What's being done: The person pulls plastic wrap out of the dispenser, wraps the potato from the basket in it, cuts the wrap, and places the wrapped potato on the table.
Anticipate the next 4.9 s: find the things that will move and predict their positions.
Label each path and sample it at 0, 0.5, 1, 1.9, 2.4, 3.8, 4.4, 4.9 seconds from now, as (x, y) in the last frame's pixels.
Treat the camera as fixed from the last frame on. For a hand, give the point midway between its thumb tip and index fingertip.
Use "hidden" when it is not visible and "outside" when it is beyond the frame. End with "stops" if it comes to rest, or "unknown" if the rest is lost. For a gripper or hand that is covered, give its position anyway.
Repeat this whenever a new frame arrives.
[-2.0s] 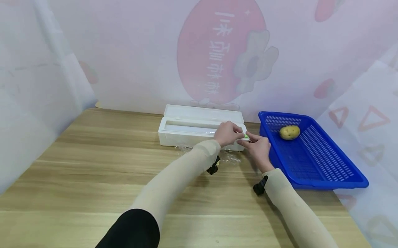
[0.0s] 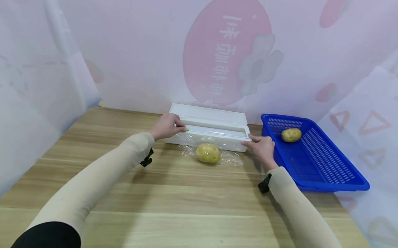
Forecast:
clear plastic wrap sheet: (212, 152) (212, 152) (212, 152) (212, 152) (210, 156) (203, 169) stops
green slide cutter: (187, 130) (176, 127) (169, 126) stops
left hand: (180, 130) (169, 129) (161, 127) (166, 128) (169, 132) (156, 177) (157, 172) (159, 168)
right hand: (238, 138) (238, 138) (237, 137) (237, 137) (233, 142) (232, 178) (228, 176) (227, 172)

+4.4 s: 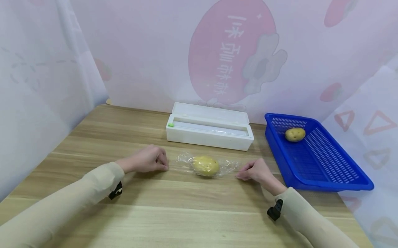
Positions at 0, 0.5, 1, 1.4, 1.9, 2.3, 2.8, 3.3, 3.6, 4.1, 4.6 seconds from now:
clear plastic wrap sheet: (207, 166) (207, 165) (208, 165) (217, 166) (215, 173) (208, 173) (205, 173) stops
left hand: (161, 169) (163, 166) (165, 155) (189, 161) (196, 162) (196, 162) (194, 163) (194, 164) (195, 164) (193, 158) (185, 169)
right hand: (231, 174) (230, 170) (233, 168) (236, 154) (208, 157) (204, 159) (200, 160) (200, 160) (201, 159) (205, 158) (203, 182)

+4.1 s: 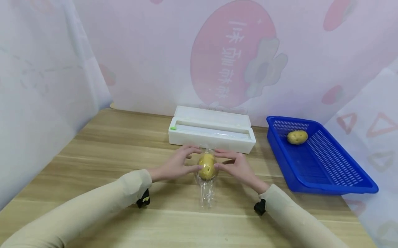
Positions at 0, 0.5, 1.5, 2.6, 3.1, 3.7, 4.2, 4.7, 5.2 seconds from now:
clear plastic wrap sheet: (207, 176) (206, 176) (208, 163) stops
left hand: (195, 160) (187, 172) (201, 174) (200, 168) (200, 165) (202, 166) (200, 164) (200, 165) (197, 162)
right hand: (207, 161) (205, 184) (206, 165) (199, 163) (202, 159) (206, 160) (204, 164) (203, 164) (203, 161)

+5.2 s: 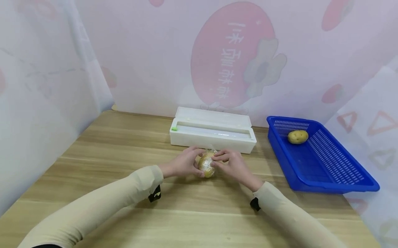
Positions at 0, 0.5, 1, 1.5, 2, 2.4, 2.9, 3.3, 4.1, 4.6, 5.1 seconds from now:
clear plastic wrap sheet: (208, 163) (209, 162) (210, 171) (209, 171) (203, 171) (202, 173) (204, 170) (209, 166) stops
left hand: (199, 162) (197, 157) (198, 158) (192, 162) (193, 163) (189, 160) (195, 169) (199, 165) (201, 162) stops
right hand: (204, 161) (206, 154) (205, 159) (209, 171) (202, 173) (198, 175) (201, 169) (202, 163) (201, 158) (203, 157) (205, 157)

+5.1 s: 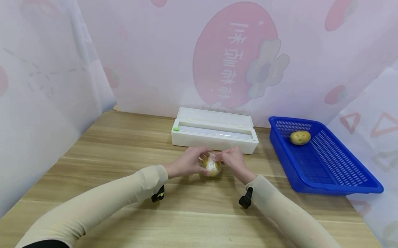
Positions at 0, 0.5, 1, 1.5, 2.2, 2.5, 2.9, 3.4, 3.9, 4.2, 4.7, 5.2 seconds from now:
yellow potato: (211, 165) (212, 166) (212, 166) (212, 167) (211, 166) (211, 167) (210, 167) (210, 166) (212, 166) (208, 173) (209, 169) (210, 167)
clear plastic wrap sheet: (211, 165) (212, 166) (212, 166) (212, 166) (212, 166) (211, 166) (210, 167) (210, 165) (212, 164) (208, 173) (209, 170) (210, 168)
right hand: (206, 158) (207, 156) (208, 155) (207, 156) (212, 156) (212, 163) (208, 166) (206, 164) (209, 160) (207, 165) (210, 159) (204, 166)

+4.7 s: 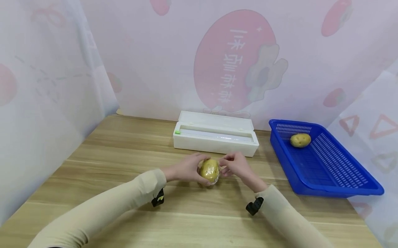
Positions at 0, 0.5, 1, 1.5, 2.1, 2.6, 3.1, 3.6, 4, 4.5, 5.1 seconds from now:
right hand: (211, 161) (205, 167) stops

